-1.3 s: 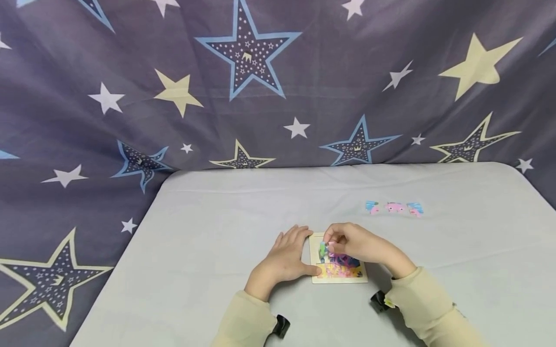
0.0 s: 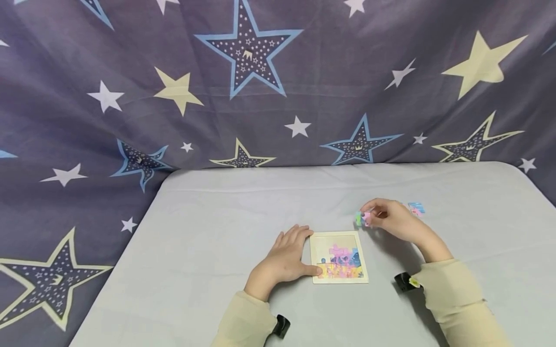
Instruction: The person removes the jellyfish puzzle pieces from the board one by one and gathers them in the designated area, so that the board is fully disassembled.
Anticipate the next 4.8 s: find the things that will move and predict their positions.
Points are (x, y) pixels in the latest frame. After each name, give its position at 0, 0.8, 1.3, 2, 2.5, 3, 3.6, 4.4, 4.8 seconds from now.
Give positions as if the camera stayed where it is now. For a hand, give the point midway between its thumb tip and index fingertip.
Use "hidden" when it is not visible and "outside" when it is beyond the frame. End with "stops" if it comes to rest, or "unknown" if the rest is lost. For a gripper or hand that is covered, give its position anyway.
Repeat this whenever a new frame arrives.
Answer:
green and pink puzzle piece: (362, 219) (373, 219) stops
right hand: (358, 216) (372, 215) (372, 219) (371, 220) (359, 216) (343, 228) (330, 243) (328, 254) (328, 254)

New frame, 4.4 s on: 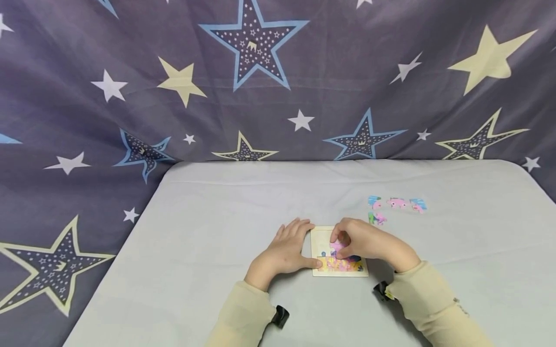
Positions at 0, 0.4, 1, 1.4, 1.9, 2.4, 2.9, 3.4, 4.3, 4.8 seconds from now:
pink and purple puzzle piece: (337, 249) (337, 247) (338, 245) (339, 244) (341, 243) (350, 238) (364, 227) (376, 216) (395, 213) (397, 217)
right hand: (329, 248) (329, 249) (330, 247) (331, 242) (333, 240) (344, 231) (356, 223) (368, 212) (385, 205) (388, 209)

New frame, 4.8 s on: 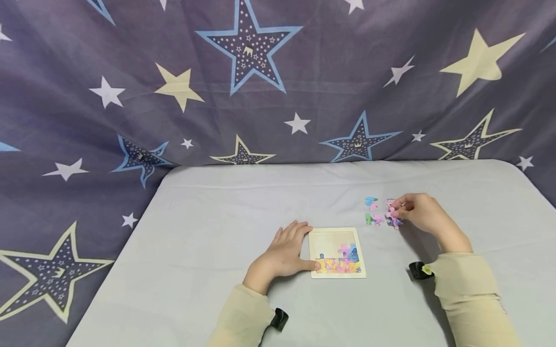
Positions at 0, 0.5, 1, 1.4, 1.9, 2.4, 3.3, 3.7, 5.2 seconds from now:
right hand: (385, 210) (386, 211) (385, 214) (385, 213) (384, 209) (367, 204) (342, 233) (339, 244) (342, 247)

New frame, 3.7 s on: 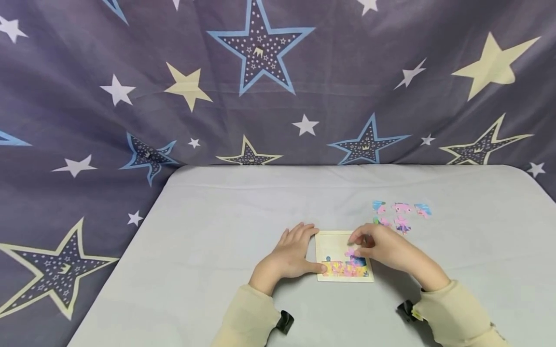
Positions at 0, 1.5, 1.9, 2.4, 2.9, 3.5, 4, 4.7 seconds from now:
pink and blue puzzle piece: (354, 254) (356, 254) (356, 254) (361, 250) (375, 241) (391, 232) (406, 226) (425, 218)
right hand: (347, 247) (350, 250) (350, 251) (355, 246) (368, 238) (386, 232) (401, 226) (417, 217)

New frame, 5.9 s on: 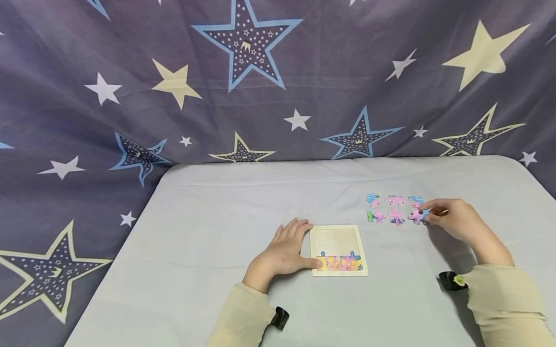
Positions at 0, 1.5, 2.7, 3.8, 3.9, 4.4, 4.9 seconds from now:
right hand: (416, 212) (414, 211) (368, 218) (327, 245) (325, 247) (319, 258) (320, 260)

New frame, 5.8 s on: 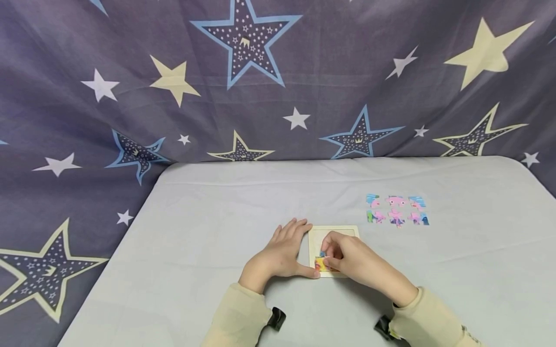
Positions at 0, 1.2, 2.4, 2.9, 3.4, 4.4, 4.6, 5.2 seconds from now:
yellow puzzle piece with blue tab: (322, 262) (329, 255) (351, 240) (364, 234) (375, 231) stops
right hand: (319, 256) (322, 248) (344, 232) (357, 226) (369, 224) stops

